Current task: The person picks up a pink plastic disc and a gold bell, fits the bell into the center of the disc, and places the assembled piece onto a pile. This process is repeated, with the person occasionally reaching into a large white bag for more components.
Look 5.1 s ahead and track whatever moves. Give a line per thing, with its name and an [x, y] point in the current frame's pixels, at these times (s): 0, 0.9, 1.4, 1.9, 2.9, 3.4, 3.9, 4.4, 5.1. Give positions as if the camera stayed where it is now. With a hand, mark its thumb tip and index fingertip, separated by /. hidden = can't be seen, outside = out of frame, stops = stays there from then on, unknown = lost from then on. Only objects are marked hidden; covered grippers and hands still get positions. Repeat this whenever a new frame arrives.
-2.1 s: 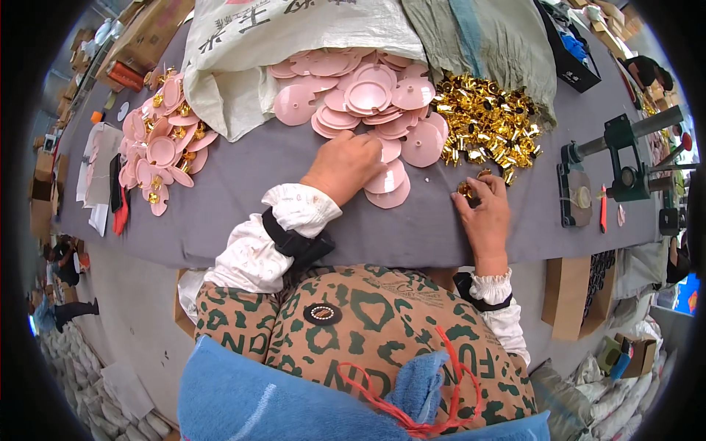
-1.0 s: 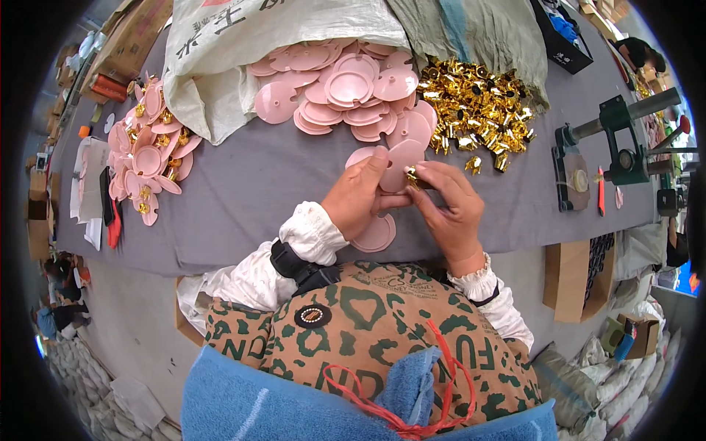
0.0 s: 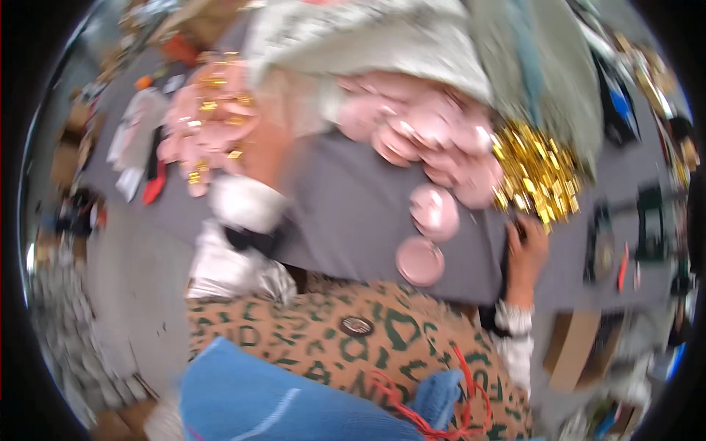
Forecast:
pink plastic disc: [420, 261] [468, 189] [484, 193] [480, 219] hidden hidden hidden hidden hidden
gold bell: [518, 228] [513, 214] [491, 228] [486, 235] hidden hidden hidden hidden hidden
pink plastic disc: hidden hidden hidden hidden hidden [436, 182] [454, 213] [455, 232] [202, 73]
gold bell: hidden hidden hidden hidden [503, 212] [512, 216] [470, 223] [466, 241] hidden
left hand: [307, 146]/[308, 130] [468, 209]/[473, 189] [477, 227]/[484, 213] [462, 240]/[485, 209] [399, 170]/[402, 140] [432, 200]/[440, 179] [452, 219]/[461, 198] [454, 232]/[461, 211] [219, 84]/[214, 74]
right hand: [515, 228]/[523, 217] [514, 226]/[520, 212] [483, 231]/[490, 216] [483, 240]/[493, 222] [497, 220]/[505, 205] [508, 222]/[516, 210] [471, 234]/[477, 213] [465, 249]/[470, 226] [524, 212]/[529, 198]

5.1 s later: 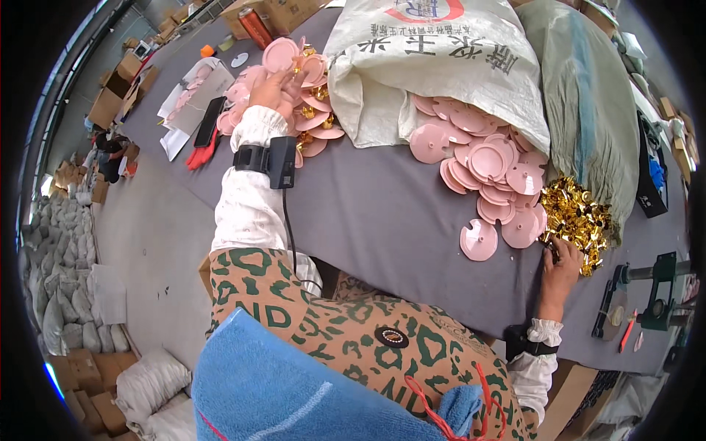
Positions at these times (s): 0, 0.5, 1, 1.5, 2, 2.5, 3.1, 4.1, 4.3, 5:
pink plastic disc: [479, 239] [478, 235] [482, 241] [498, 254] [308, 62] hidden hidden hidden hidden hidden
gold bell: [553, 250] [530, 266] [504, 266] [504, 261] hidden hidden hidden hidden hidden hidden
pink plastic disc: [430, 143] [430, 143] [430, 143] [430, 143] [430, 143] [431, 144] [510, 232] [294, 54] hidden hidden
gold bell: hidden hidden hidden hidden [558, 258] [558, 262] [514, 249] hidden hidden hidden
pink plastic disc: hidden hidden hidden hidden hidden hidden hidden [493, 200] [499, 199] [506, 227]
gold bell: hidden hidden hidden hidden hidden hidden hidden [535, 236] [537, 242] [519, 249]
left hand: [295, 71]/[291, 60] [468, 256]/[482, 231] [478, 253]/[482, 228] [487, 265]/[496, 250] [320, 85]/[309, 77] [426, 152]/[425, 124] [503, 244]/[503, 235] [319, 58]/[309, 47] [494, 200]/[510, 190] [504, 242]/[507, 228]
right hand: [550, 253]/[558, 240] [528, 272]/[535, 260] [501, 273]/[514, 260] [500, 268]/[510, 257] [552, 261]/[564, 248] [553, 263]/[563, 254] [508, 258]/[522, 247] [528, 232]/[540, 222] [530, 240]/[539, 233] [515, 255]/[526, 244]

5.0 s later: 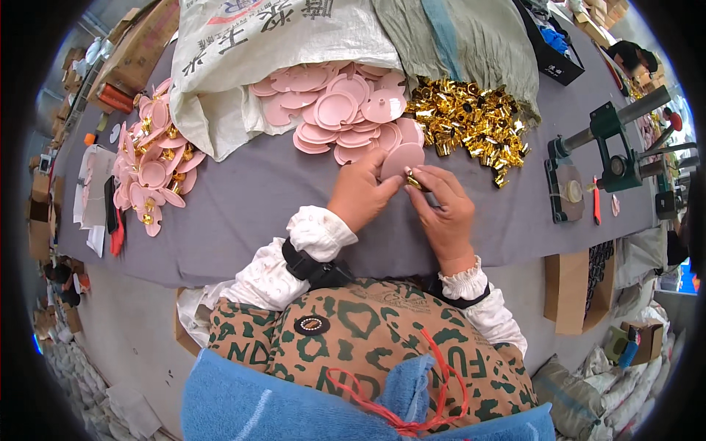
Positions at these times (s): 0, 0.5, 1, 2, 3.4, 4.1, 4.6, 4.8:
pink plastic disc: [402, 163] [409, 174] [219, 106] hidden hidden hidden hidden hidden
gold bell: [414, 180] [416, 187] [234, 109] hidden hidden hidden hidden hidden
pink plastic disc: hidden hidden hidden [395, 151] [332, 175] hidden hidden hidden
gold bell: hidden hidden [455, 149] [410, 168] [350, 184] hidden hidden hidden
pink plastic disc: hidden hidden hidden hidden hidden [310, 133] [331, 165] [330, 166]
left hand: [398, 180]/[395, 164] [402, 191]/[401, 174] [221, 119]/[216, 115] [389, 164]/[390, 159] [328, 190]/[331, 166] [326, 165]/[318, 133] [342, 193]/[326, 174] [338, 187]/[322, 166]
right hand: [413, 188]/[418, 172] [415, 190]/[420, 176] [440, 154]/[452, 141] [415, 182]/[423, 160] [394, 196]/[400, 181] [437, 192]/[445, 177] [441, 200]/[447, 192] [437, 198]/[444, 190]

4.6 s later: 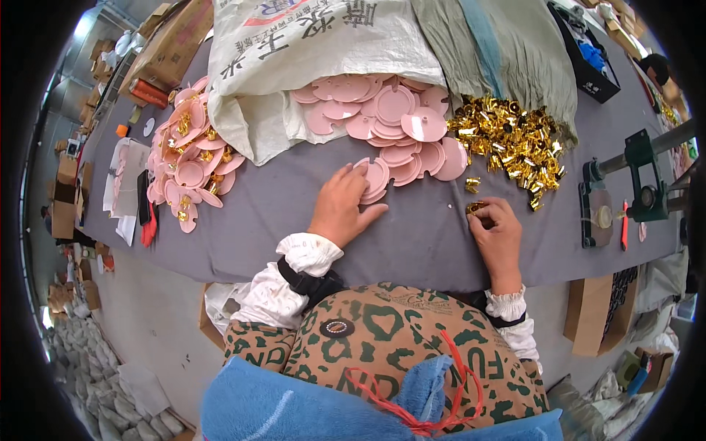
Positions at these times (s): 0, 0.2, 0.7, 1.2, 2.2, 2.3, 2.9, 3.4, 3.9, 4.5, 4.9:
pink plastic disc: [370, 176] [369, 179] [407, 193] [422, 210] hidden hidden hidden hidden hidden hidden hidden
gold bell: [475, 208] [471, 209] [457, 207] [434, 219] hidden hidden hidden hidden hidden hidden hidden
pink plastic disc: [368, 186] [368, 186] [367, 184] [366, 182] [363, 182] [367, 180] [416, 193] [302, 144] hidden hidden hidden
gold bell: [472, 185] [472, 185] [472, 185] [472, 185] [470, 182] [468, 188] [425, 207] [312, 157] hidden hidden hidden
pink plastic disc: hidden hidden hidden hidden hidden hidden hidden hidden hidden [382, 132] [403, 155]
gold bell: hidden hidden hidden hidden hidden hidden hidden hidden [466, 173] [472, 191] [470, 189]
left hand: [379, 205]/[364, 186] [375, 199]/[360, 178] [403, 197]/[402, 153] [421, 216]/[427, 187] [356, 205]/[354, 176] [364, 201]/[364, 179] [409, 215]/[411, 204] [292, 169]/[290, 166] [365, 133]/[368, 114] [400, 171]/[410, 138] [398, 146]/[393, 144]
right hand: [474, 217]/[481, 210] [471, 215]/[478, 208] [456, 219]/[465, 198] [433, 229]/[437, 209] [472, 189]/[477, 172] [468, 194]/[474, 179] [425, 214]/[429, 197] [445, 194]/[449, 180] [467, 182]/[468, 165] [474, 199]/[477, 182] [466, 200]/[474, 184]

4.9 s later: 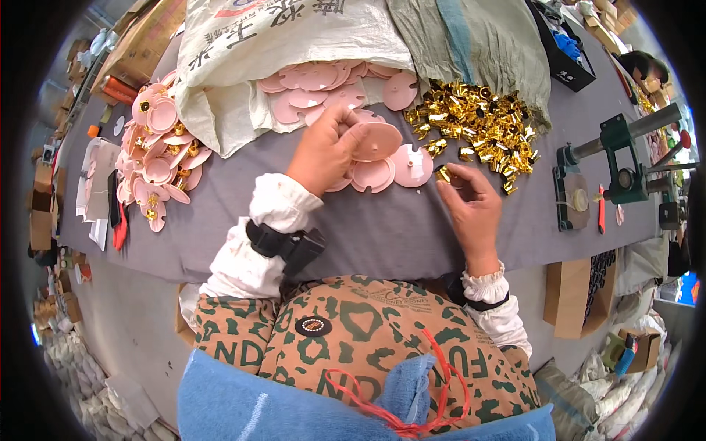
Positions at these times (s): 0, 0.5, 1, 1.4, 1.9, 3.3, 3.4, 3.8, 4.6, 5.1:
pink plastic disc: [373, 141] [393, 162] [408, 172] [226, 99] hidden hidden hidden hidden hidden hidden
gold bell: [443, 174] [402, 176] [411, 183] [241, 107] hidden hidden hidden hidden hidden hidden
pink plastic disc: hidden hidden hidden hidden [341, 106] [423, 173] [417, 167] [425, 178] hidden hidden
gold bell: hidden hidden hidden hidden [463, 171] [440, 184] [439, 182] hidden hidden hidden
left hand: [368, 132]/[362, 130] [387, 168]/[386, 155] [399, 185]/[402, 165] [225, 108]/[225, 96] [351, 115]/[351, 98] [419, 186]/[418, 175] [415, 180]/[415, 171] [414, 197]/[420, 182] [282, 129]/[272, 105] [349, 156]/[344, 130]
right hand: [440, 186]/[447, 169] [406, 184]/[413, 168] [412, 187]/[412, 175] [438, 152]/[426, 137] [458, 177]/[464, 159] [436, 193]/[447, 175] [434, 194]/[447, 176] [428, 189]/[432, 178] [444, 140]/[446, 129] [430, 187]/[432, 175]

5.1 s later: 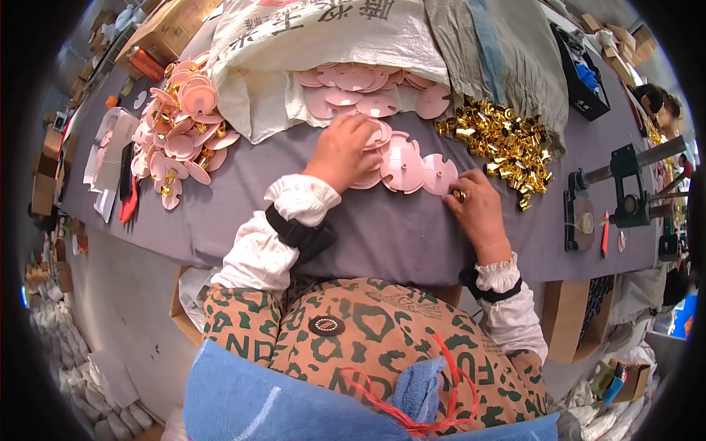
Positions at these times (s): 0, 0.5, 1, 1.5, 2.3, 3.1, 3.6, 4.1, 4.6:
pink plastic disc: [370, 133] [372, 133] [433, 179] [437, 195] hidden hidden hidden hidden hidden
gold bell: [458, 195] [465, 211] [442, 188] [440, 209] hidden hidden hidden hidden hidden
pink plastic disc: hidden hidden [375, 134] [375, 134] [375, 134] [416, 158] [443, 182] [440, 184] [432, 196]
gold bell: hidden hidden hidden hidden hidden [454, 188] [446, 194] [448, 194] [434, 210]
left hand: [377, 157]/[375, 131] [365, 146]/[364, 142] [427, 196]/[427, 187] [420, 214]/[428, 202] [301, 117]/[296, 94] [411, 161]/[412, 160] [432, 197]/[438, 186] [431, 200]/[435, 189] [414, 211]/[427, 198]
right hand: [450, 196]/[453, 185] [462, 217]/[469, 197] [437, 199]/[448, 181] [440, 208]/[460, 191] [489, 209]/[490, 197] [458, 198]/[468, 180] [445, 203]/[448, 189] [448, 204]/[456, 186] [450, 199]/[438, 198]

